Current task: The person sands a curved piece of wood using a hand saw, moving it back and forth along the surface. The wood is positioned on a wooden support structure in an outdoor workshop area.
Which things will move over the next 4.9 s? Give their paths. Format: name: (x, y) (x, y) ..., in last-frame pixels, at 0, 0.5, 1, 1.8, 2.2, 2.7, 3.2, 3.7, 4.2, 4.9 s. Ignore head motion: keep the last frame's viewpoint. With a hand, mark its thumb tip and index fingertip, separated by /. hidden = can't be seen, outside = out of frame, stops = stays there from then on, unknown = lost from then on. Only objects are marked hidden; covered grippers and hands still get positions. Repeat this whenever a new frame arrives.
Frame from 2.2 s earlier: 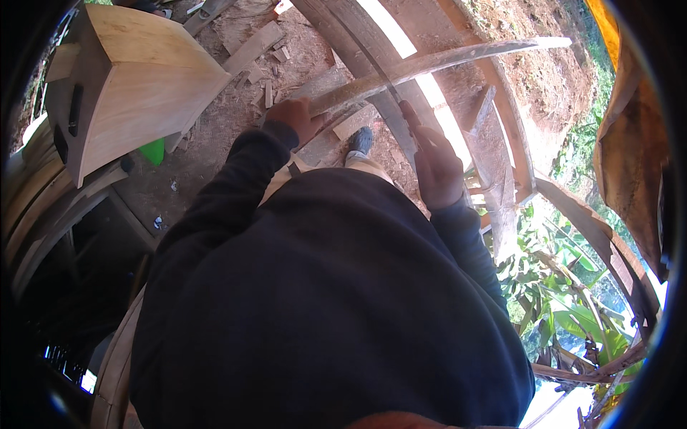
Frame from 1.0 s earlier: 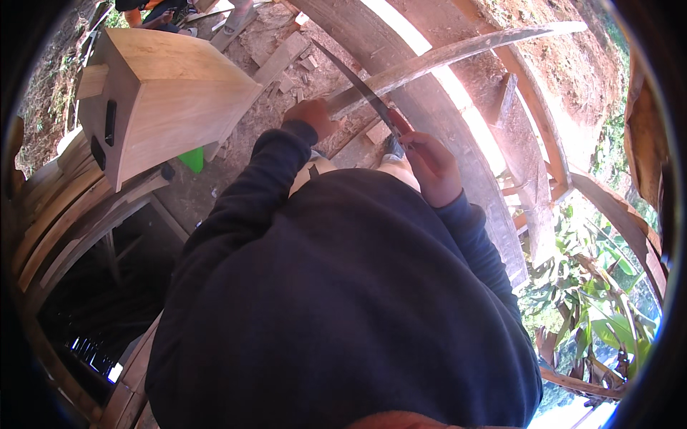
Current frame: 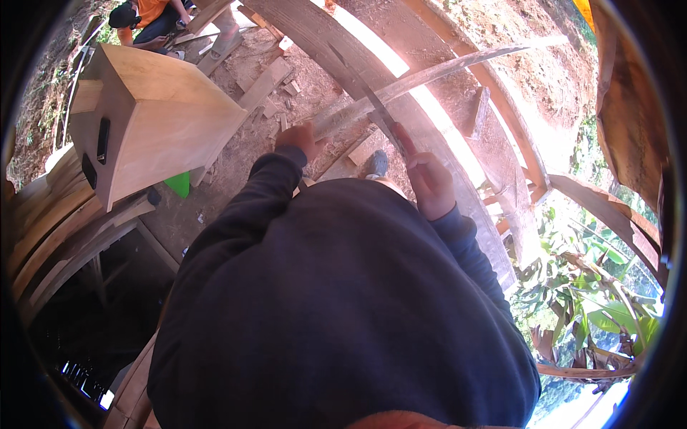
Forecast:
long curved wooden piece: (406, 83) (415, 79) (418, 88) (412, 96) (409, 96) (409, 93) (412, 90) (434, 83) (424, 81) (426, 79)
hand saw with reddish handle: (384, 116) (439, 107) (447, 115) (402, 108) (396, 124) (400, 126) (407, 129) (456, 94) (459, 105) (438, 111)
left hand: (326, 140)/(309, 132) (323, 138)/(303, 125) (335, 156)/(317, 150) (342, 156)/(328, 153) (341, 155)/(327, 152) (334, 146)/(319, 141) (330, 139)/(314, 134) (331, 154)/(315, 150) (326, 152)/(307, 148) (321, 141)/(303, 136)
right hand: (411, 166)/(409, 165) (454, 160)/(449, 156) (464, 152)/(459, 149) (445, 161)/(438, 156) (434, 166)/(428, 163) (439, 172)/(432, 168) (441, 175)/(433, 171) (473, 150)/(470, 144) (462, 153)/(462, 146) (455, 164)/(453, 159)

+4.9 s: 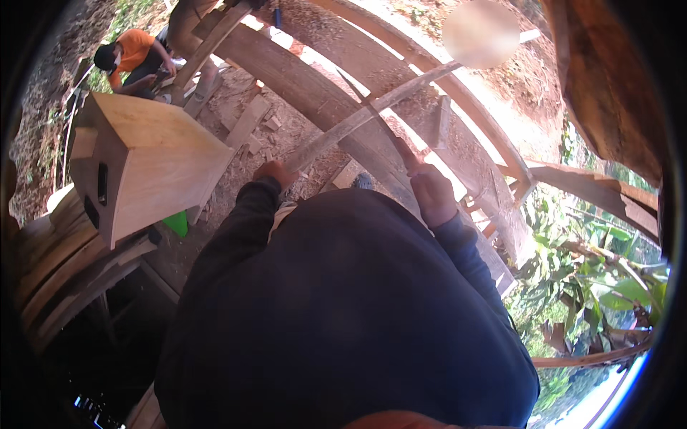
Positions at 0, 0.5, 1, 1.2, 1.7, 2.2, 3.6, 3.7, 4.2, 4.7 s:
long curved wooden piece: (386, 100) (362, 121) (370, 115) (371, 112) (359, 98) (369, 98) (368, 116) (369, 115) (367, 125) (373, 128)
hand saw with reddish handle: (389, 131) (353, 124) (347, 125) (358, 123) (430, 66) (419, 94) (331, 172) (333, 173) (357, 180) (349, 187)
left hand: (297, 176)/(281, 172) (312, 178)/(298, 176) (308, 174)/(295, 170) (304, 177)/(291, 173) (290, 151)/(271, 146) (292, 158)/(272, 153) (315, 176)/(303, 182) (318, 178)/(307, 185) (329, 189)/(312, 188) (339, 197)/(322, 194)
right hand: (413, 178)/(410, 173) (405, 159)/(399, 156) (393, 152)/(392, 150) (400, 149)/(393, 150) (425, 114)/(422, 99) (419, 131)/(414, 121) (366, 202)/(365, 178) (368, 202)/(367, 178) (400, 207)/(394, 201) (388, 218)/(381, 212)

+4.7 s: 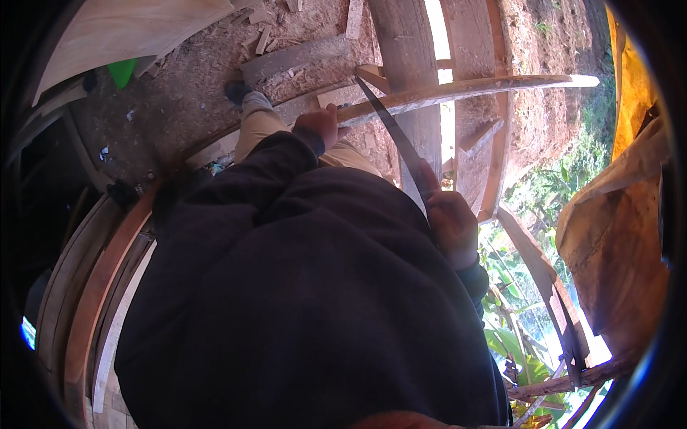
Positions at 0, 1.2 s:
long curved wooden piece: (435, 94) (453, 85)
hand saw with reddish handle: (408, 152) (419, 134)
left hand: (350, 129)/(329, 113) (355, 105)/(343, 87)

